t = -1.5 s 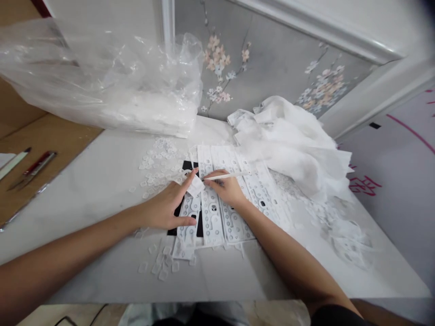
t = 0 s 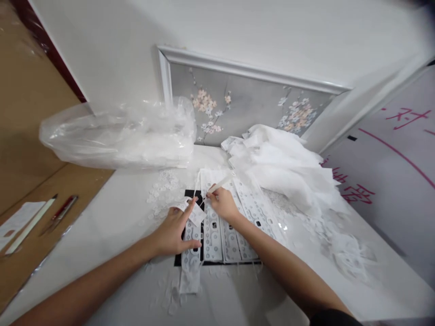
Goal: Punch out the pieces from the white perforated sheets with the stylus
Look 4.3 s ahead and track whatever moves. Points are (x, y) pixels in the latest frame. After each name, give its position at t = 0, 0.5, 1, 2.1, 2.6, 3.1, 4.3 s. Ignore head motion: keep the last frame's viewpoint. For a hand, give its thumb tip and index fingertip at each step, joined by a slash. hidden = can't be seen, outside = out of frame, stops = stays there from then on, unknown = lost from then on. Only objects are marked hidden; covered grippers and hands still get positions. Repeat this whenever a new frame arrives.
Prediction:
white stylus: (219, 186) (217, 194) (219, 196) (222, 198) (289, 99) (264, 115) (254, 201)
white perforated sheet: (213, 226) (213, 226) (213, 226) (213, 226) (221, 193) (224, 218) (224, 218)
small white paper piece: (196, 214) (193, 213) (185, 190) (191, 198) (189, 198) (200, 211) (198, 210)
left hand: (200, 244)/(194, 198) (195, 235)/(190, 196) (199, 211)/(174, 180) (209, 231)/(196, 191) (206, 227)/(198, 191) (192, 200)/(204, 198) (199, 208)/(202, 192)
right hand: (210, 194)/(207, 196) (207, 199)/(204, 204) (206, 202)/(205, 200) (214, 196)/(208, 196) (257, 112)/(257, 114) (223, 126)/(219, 127) (233, 202)/(228, 205)

